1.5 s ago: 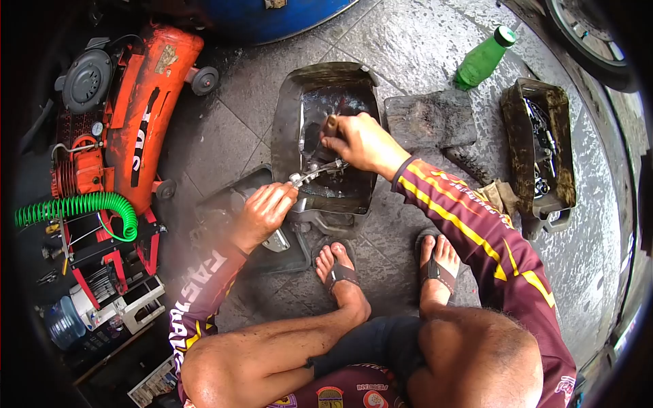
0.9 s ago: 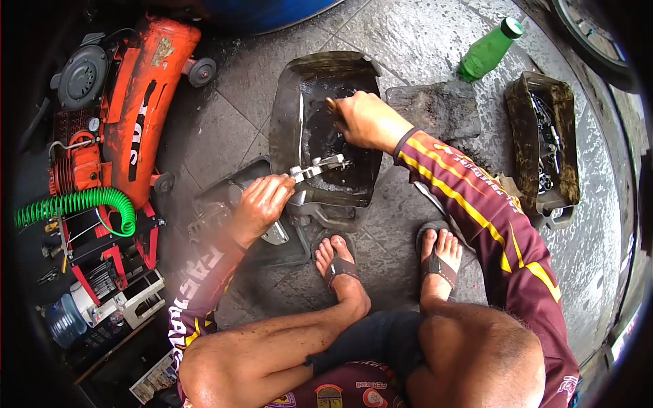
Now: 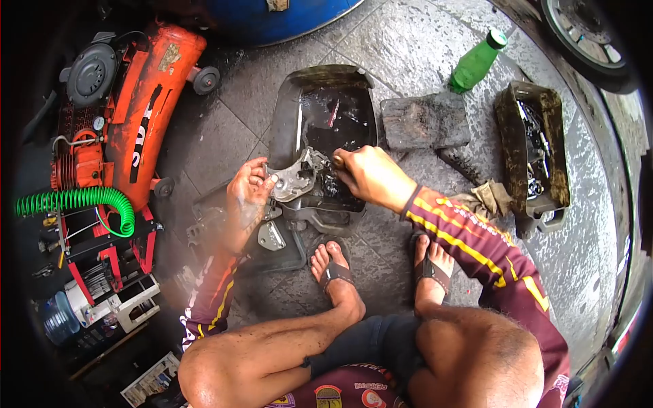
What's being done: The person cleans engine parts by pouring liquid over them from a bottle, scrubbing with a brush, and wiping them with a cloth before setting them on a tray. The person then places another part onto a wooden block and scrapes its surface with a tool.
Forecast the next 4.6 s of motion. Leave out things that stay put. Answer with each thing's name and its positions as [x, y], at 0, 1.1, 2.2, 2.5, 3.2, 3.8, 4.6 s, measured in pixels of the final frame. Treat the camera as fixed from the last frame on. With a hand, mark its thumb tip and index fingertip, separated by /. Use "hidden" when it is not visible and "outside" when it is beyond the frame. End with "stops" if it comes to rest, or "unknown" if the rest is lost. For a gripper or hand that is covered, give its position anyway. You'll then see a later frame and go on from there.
silver metal engine cover: [297, 178] [328, 169] [309, 152] [309, 159] [295, 130] [319, 158] [320, 163]
paintbrush with maroon handle: [335, 170] [359, 209] stops
green plastic bottle: [476, 62] [476, 62] [395, 104] [358, 101] [350, 103] [353, 107] [337, 115]
left hand: [275, 178]/[267, 160] [315, 150]/[313, 154] [298, 132]/[297, 122] [298, 141]/[292, 111] [275, 135]/[311, 107] [277, 123]/[319, 116] [278, 128]/[325, 122]
right hand: [341, 171]/[341, 163] [458, 91]/[491, 68] [461, 131]/[432, 69] [416, 107]/[404, 63] [432, 92]/[384, 35] [428, 97]/[382, 41] [416, 107]/[358, 53]

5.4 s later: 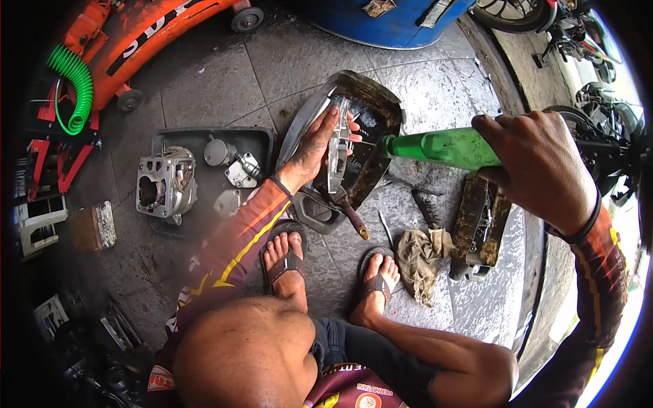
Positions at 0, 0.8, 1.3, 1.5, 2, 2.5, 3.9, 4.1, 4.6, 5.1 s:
silver metal engine cover: [339, 149] [366, 137] [362, 147] [358, 140] [355, 126] [355, 124] [349, 114] [349, 113] [342, 121] [345, 118]
green plastic bottle: [451, 148] [466, 156] [470, 156] [472, 144] [473, 137] [464, 137] [465, 145] [464, 142] [450, 131] [458, 107]
left hand: [331, 107]/[352, 117] [385, 167]/[365, 115] [366, 135]/[360, 127] [349, 116]/[352, 110] [340, 108]/[348, 102] [325, 99]/[339, 95] [315, 93]/[331, 87] [322, 96]/[329, 89] [339, 105]/[337, 96] [322, 98]/[337, 95]
right hand: [495, 173]/[489, 134] [511, 183]/[503, 138] [504, 173]/[511, 144] [512, 165]/[516, 133] [522, 166]/[511, 117] [508, 158]/[507, 119] [504, 165]/[504, 133] [501, 163]/[500, 130] [494, 156]/[488, 113] [503, 134]/[496, 86]

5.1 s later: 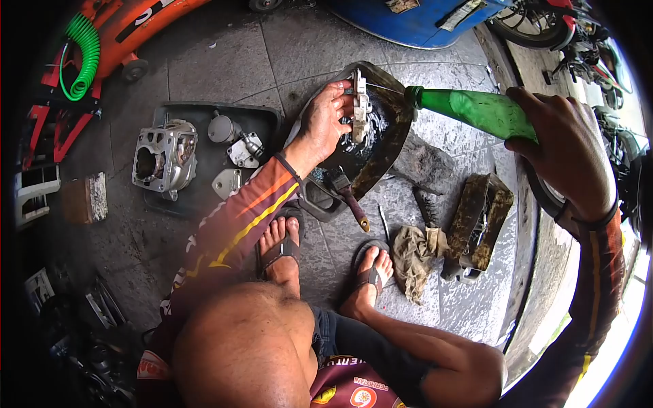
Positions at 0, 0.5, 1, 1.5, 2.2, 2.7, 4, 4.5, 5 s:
green plastic bottle: [477, 110] [486, 106] [483, 119] [477, 138] [481, 122] [493, 126] [473, 151] [463, 165] [467, 168]
left hand: [339, 85]/[354, 83] [351, 89]/[360, 83] [352, 91]/[360, 79] [348, 87]/[348, 74] [355, 95]/[363, 91] [367, 110]/[368, 90] [354, 81]/[362, 83] [360, 86]/[382, 89] [358, 88]/[380, 83]
right hand: [516, 142]/[516, 96] [532, 140]/[529, 89] [522, 150]/[522, 102] [513, 164]/[514, 128] [523, 156]/[523, 113] [533, 161]/[532, 112] [522, 185]/[515, 131] [509, 194]/[502, 147] [507, 186]/[507, 156]

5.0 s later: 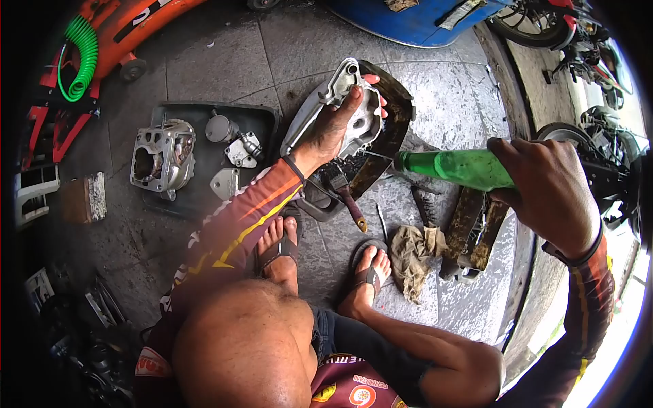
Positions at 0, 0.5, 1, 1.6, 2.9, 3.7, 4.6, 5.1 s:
silver metal engine cover: [357, 112] [361, 117] [364, 125] [358, 127] [357, 125] [390, 115] [355, 128] [377, 150]
green plastic bottle: [464, 168] [489, 133] [491, 121] [495, 125] [456, 187] [484, 127] [475, 128] [475, 128]
dirty beige cloth: [415, 258] [415, 258] [415, 258] [415, 258] [415, 258] [415, 258] [415, 258] [436, 244]
left hand: [355, 88]/[378, 83] [353, 87]/[378, 90] [343, 80]/[389, 104] [358, 96]/[384, 102] [381, 108]/[374, 92] [398, 129]/[395, 98] [361, 95]/[367, 93] [378, 100]/[399, 112]
right hand: [505, 187]/[506, 157] [532, 166]/[531, 120] [535, 156]/[535, 105] [539, 160]/[539, 109] [459, 226]/[480, 187] [469, 132]/[487, 126] [462, 208]/[469, 203] [431, 254]/[439, 248]

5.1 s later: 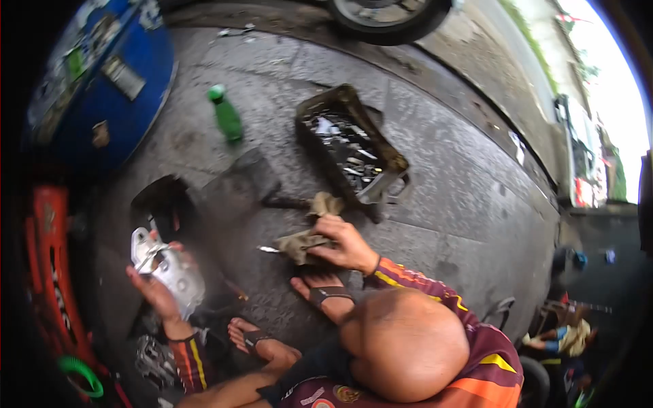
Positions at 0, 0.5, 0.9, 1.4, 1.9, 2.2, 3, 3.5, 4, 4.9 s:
silver metal engine cover: [171, 272] [234, 287] [244, 304] [226, 307] [241, 306] [246, 322] [227, 318] [195, 307] [184, 309] [173, 270]
dirty beige cloth: [308, 237] [252, 245] [248, 259] [247, 277] [258, 243] [231, 272] [193, 270] [224, 289] [266, 256] [185, 280]
left hand: [129, 267]/[154, 230] [191, 263]/[243, 250] [193, 281]/[249, 265] [171, 290]/[245, 265] [204, 281]/[261, 277] [217, 293]/[267, 281] [179, 301]/[195, 257] [181, 327]/[191, 257] [175, 346]/[175, 260] [147, 283]/[185, 235]
right hand: [313, 251]/[315, 236] [246, 236]/[252, 222] [243, 268]/[249, 256] [223, 262]/[219, 253] [249, 193]/[251, 205] [234, 268]/[236, 262] [222, 272]/[206, 250] [231, 292]/[216, 266] [280, 243]/[269, 227] [216, 299]/[211, 279]

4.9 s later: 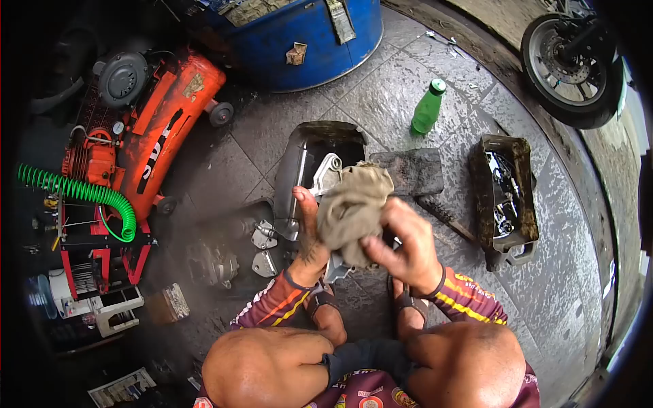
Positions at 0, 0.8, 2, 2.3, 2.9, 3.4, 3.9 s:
silver metal engine cover: [326, 199] [330, 210] [297, 196] [356, 213] [371, 153] [330, 237] [316, 210]
dirty beige cloth: [354, 212] [351, 206] [337, 232] [368, 250] [404, 223] [364, 253] [388, 215]
left hand: [296, 192]/[353, 179] [324, 204]/[328, 179] [240, 209]/[307, 168] [300, 272]/[354, 159] [330, 217]/[328, 196] [272, 207]/[295, 171] [322, 298]/[336, 192]
right hand: [365, 244]/[374, 226] [363, 236]/[351, 212] [349, 269]/[348, 247] [357, 243]/[372, 190] [413, 211]/[420, 189] [358, 260]/[375, 214] [348, 263]/[362, 228]

